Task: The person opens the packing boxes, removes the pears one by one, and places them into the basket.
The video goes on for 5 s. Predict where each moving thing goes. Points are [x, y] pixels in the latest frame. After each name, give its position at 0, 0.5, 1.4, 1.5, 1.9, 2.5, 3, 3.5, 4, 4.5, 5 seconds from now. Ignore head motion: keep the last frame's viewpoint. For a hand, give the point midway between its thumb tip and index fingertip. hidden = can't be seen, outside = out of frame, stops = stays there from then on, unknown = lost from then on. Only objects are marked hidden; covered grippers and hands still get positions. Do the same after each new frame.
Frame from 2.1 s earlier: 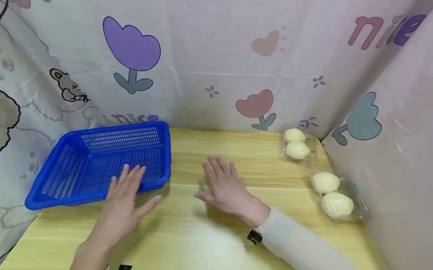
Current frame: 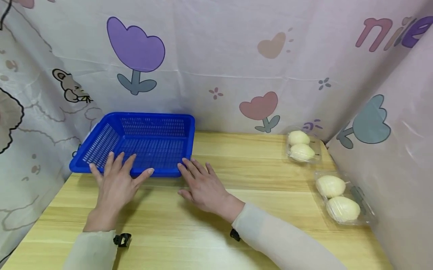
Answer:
clear plastic box with two pears: [303, 147] [303, 147] [303, 147] [303, 147] [303, 147] [303, 147] [303, 147] [303, 147] [304, 146] [301, 146] [291, 148]
left hand: [136, 163] [136, 158] [135, 154] [135, 154] [139, 153] [183, 163] [216, 183] [230, 188] [234, 189] stops
right hand: [173, 179] [173, 175] [171, 172] [172, 172] [178, 171] [209, 161] [253, 152] [282, 144] [288, 143] [286, 145] [277, 150]

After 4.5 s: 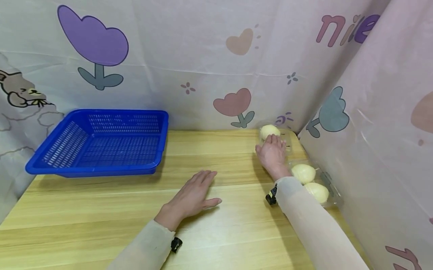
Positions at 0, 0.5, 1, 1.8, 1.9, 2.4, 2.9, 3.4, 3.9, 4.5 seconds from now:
clear plastic box with two pears: [275, 140] [265, 143] [257, 147] [238, 157] [236, 158] [227, 165] [222, 168] [220, 170] [220, 170] [214, 177]
left hand: [214, 187] [213, 186] [212, 182] [211, 174] [210, 173] [205, 172] [201, 173] [200, 175] [203, 176] [204, 177]
right hand: [261, 140] [253, 145] [246, 154] [232, 170] [230, 171] [222, 179] [219, 184] [229, 167] [228, 169] [222, 188]

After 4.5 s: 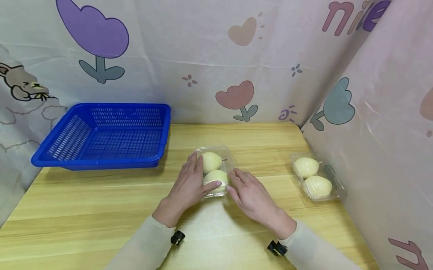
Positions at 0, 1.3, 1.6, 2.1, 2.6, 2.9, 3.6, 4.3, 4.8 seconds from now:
clear plastic box with two pears: [215, 171] [211, 170] [205, 166] [207, 168] stops
left hand: [206, 171] [216, 187] [202, 182] [197, 181] [198, 180] [195, 179] [183, 177] [184, 177] [184, 174]
right hand: [224, 182] [218, 153] [224, 165] [225, 181] [228, 182] [227, 180] [224, 180] [225, 182] [222, 186]

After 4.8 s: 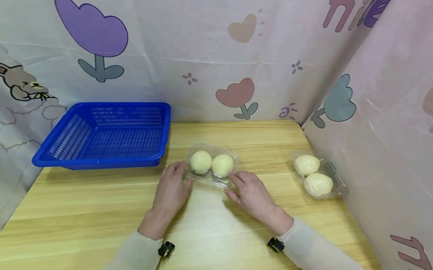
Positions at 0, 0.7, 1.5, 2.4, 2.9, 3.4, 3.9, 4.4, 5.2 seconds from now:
clear plastic box with two pears: [211, 165] [213, 168] [213, 172] [206, 174] [205, 170] [204, 169] [202, 169] [202, 168] [203, 165]
left hand: [184, 173] [202, 174] [202, 173] [211, 188] [196, 171] [181, 178] [198, 194] [201, 189] [203, 184]
right hand: [222, 185] [221, 172] [217, 189] [216, 166] [217, 182] [215, 183] stops

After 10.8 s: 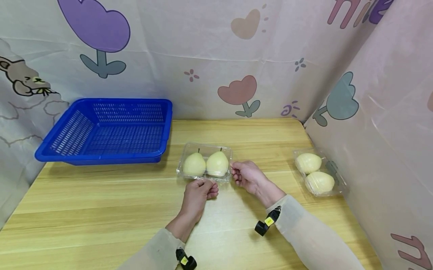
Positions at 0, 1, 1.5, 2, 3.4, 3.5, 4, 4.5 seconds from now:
right hand: [227, 168] [227, 168] [226, 167] [227, 169] [226, 153] [226, 149] [230, 144] [234, 138]

